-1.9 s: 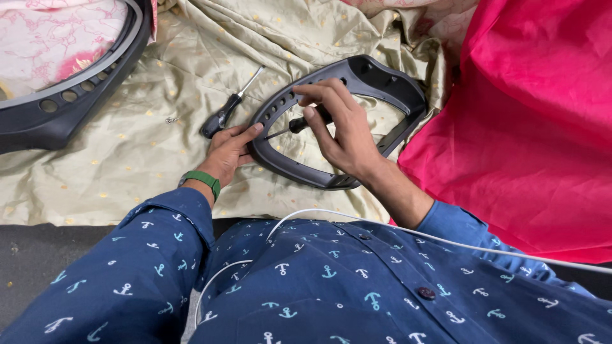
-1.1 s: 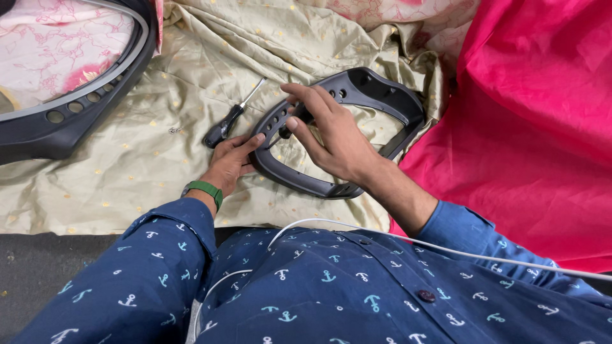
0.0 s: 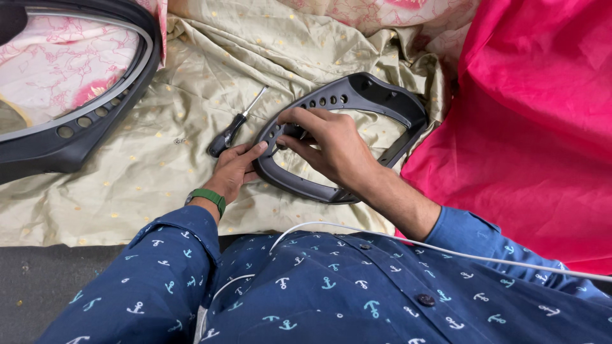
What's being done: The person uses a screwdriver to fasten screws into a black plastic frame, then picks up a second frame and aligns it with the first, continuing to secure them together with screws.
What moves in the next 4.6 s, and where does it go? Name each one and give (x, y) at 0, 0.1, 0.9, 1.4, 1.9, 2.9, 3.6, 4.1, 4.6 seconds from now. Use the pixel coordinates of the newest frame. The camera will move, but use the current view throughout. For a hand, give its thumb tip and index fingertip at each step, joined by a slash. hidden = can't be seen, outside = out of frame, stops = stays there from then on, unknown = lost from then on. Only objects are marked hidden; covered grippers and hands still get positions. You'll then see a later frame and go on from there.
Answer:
black-handled screwdriver: (287, 137) (286, 139) (307, 143) (306, 140) (307, 143) (304, 147) stops
left hand: (263, 145)/(266, 147) (262, 145)/(266, 147) (279, 159)/(275, 149) (284, 163)/(280, 156) (286, 164)/(284, 162) (286, 166)/(280, 163) stops
right hand: (282, 142)/(281, 122) (287, 138)/(283, 116) (310, 153)/(304, 131) (312, 147)/(308, 124) (311, 151)/(305, 130) (318, 151)/(309, 131) (304, 147)/(323, 148) (312, 145)/(310, 133) (298, 136)/(320, 139)

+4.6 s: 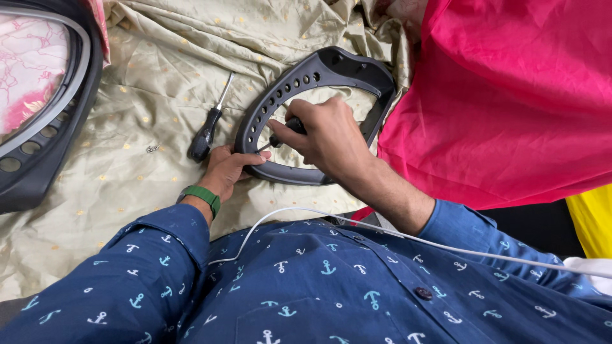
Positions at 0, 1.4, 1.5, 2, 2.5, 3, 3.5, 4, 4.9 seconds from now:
black-handled screwdriver: (277, 139) (272, 136) (273, 136) (276, 138) (273, 137) (271, 138) (271, 136) (283, 130) (276, 121)
left hand: (261, 158)/(262, 153) (258, 155)/(262, 151) (258, 155)/(262, 151) (260, 154)/(259, 152) (260, 152)/(263, 148) (259, 153)/(262, 150) (260, 152)/(262, 148) (261, 153)/(260, 152) (259, 143)/(252, 136)
right hand: (273, 126)/(297, 127) (276, 140)/(272, 118) (273, 137)/(282, 120) (284, 142)/(289, 105) (279, 144)/(281, 131) (287, 145)/(280, 123) (271, 145)/(278, 123) (299, 129)/(298, 101) (288, 127)/(279, 97)

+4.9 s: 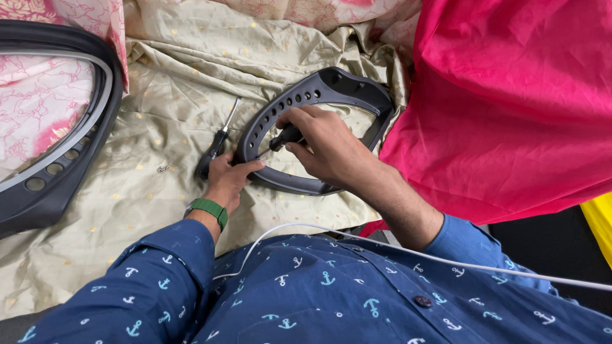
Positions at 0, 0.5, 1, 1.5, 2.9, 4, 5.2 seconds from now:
black plastic frame with holes: (309, 88) (306, 90) (304, 89) (305, 90) (308, 90) (298, 86) (345, 69)
black-handled screwdriver: (278, 142) (269, 144) (273, 145) (270, 145) (274, 146) (365, 131) (373, 180)
left hand: (262, 163)/(255, 157) (259, 163)/(254, 156) (258, 163)/(252, 154) (260, 165)/(253, 155) (261, 165)/(254, 155) (262, 165)/(251, 164) (264, 100)/(265, 104)
right hand: (289, 147)/(280, 120) (276, 150)/(269, 124) (283, 147)/(276, 125) (261, 143)/(285, 144) (289, 147)/(274, 124) (405, 116)/(383, 127) (382, 144)/(379, 151)

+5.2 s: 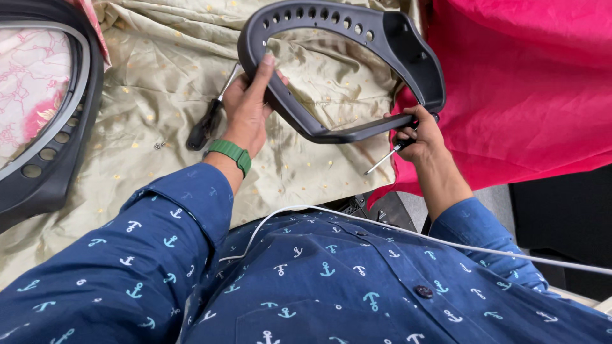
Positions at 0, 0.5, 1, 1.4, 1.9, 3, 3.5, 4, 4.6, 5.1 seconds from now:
black plastic frame with holes: (361, 21) (366, 31) (366, 47) (371, 45) (371, 35) (361, 52) (357, 50) (363, 46) (370, 44) (354, 48)
black-handled screwdriver: (397, 148) (380, 155) (370, 164) (375, 169) (383, 147) (358, 105) (353, 112) (354, 113) (355, 115) (347, 112)
left hand: (271, 65)/(273, 70) (292, 102)/(291, 110) (290, 104)/(289, 109) (292, 104)/(289, 109) (291, 104)/(284, 110) (214, 118)/(215, 118) (181, 148)/(179, 146) (186, 144)/(175, 141) (189, 138)/(169, 140) (209, 125)/(199, 129)
right hand: (407, 107)/(403, 115) (395, 117)/(391, 126) (384, 133)/(385, 141) (383, 137)/(386, 147) (397, 137)/(396, 138) (386, 97)/(371, 111) (381, 103)/(369, 115) (382, 104)/(368, 116) (382, 106)/(365, 118) (376, 103)/(362, 120)

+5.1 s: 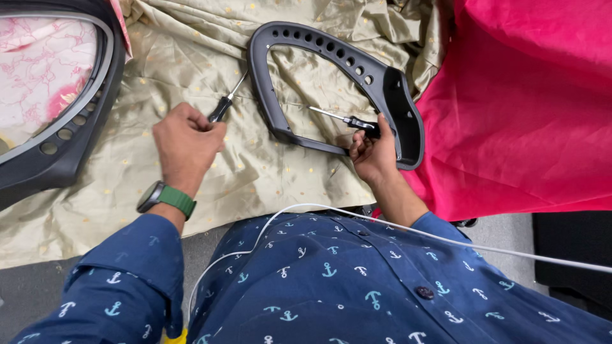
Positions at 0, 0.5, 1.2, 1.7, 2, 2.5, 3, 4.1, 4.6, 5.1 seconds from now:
black plastic frame with holes: (364, 65) (343, 75) (343, 75) (343, 75) (350, 66) (365, 57) (368, 63) (379, 55) (374, 56) (367, 66)
black-handled screwdriver: (353, 121) (356, 129) (318, 118) (324, 118) (323, 122) (320, 126) (314, 122) (325, 115) (318, 121) (319, 122)
left hand: (216, 125)/(206, 127) (282, 125)/(282, 118) (296, 127)/(299, 120) (297, 127)/(297, 122) (266, 118)/(250, 112) (264, 114)/(259, 115) (273, 100)/(247, 96) (283, 120)/(278, 112) (283, 114)/(280, 118) (281, 126)/(279, 121)
right hand: (383, 116)/(367, 131) (352, 90)/(348, 109) (306, 136)/(308, 125) (310, 135)/(314, 129) (311, 137)/(318, 133) (311, 136)/(320, 129) (312, 136)/(312, 127) (321, 127)/(319, 122) (313, 137)/(319, 130) (316, 141)/(316, 134)

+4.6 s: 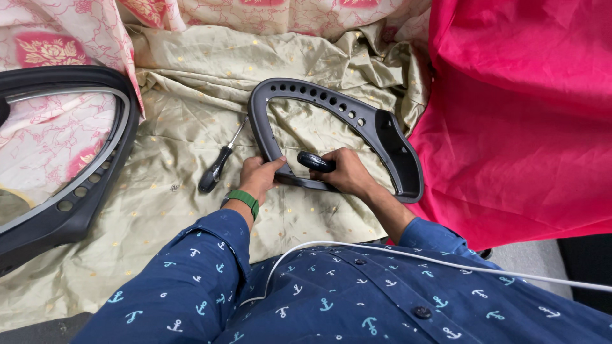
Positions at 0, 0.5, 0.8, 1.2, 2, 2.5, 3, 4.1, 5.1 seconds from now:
black-handled screwdriver: (317, 162) (317, 163) (319, 165) (307, 167) (304, 166) (300, 164) (305, 161) (309, 160) (304, 156)
left hand: (285, 158)/(282, 162) (284, 169)/(282, 165) (286, 170)/(283, 166) (286, 173)/(283, 167) (284, 173)/(279, 168) (283, 172)/(277, 169) (283, 173)/(279, 168) (285, 176)/(278, 169) (288, 178)/(283, 174)
right hand: (313, 177)/(318, 170) (317, 181)/(317, 174) (318, 181)/(316, 172) (309, 181)/(313, 167) (306, 182)/(312, 170) (303, 183)/(311, 169) (307, 181)/(313, 171) (307, 181)/(308, 178) (301, 178)/(302, 174)

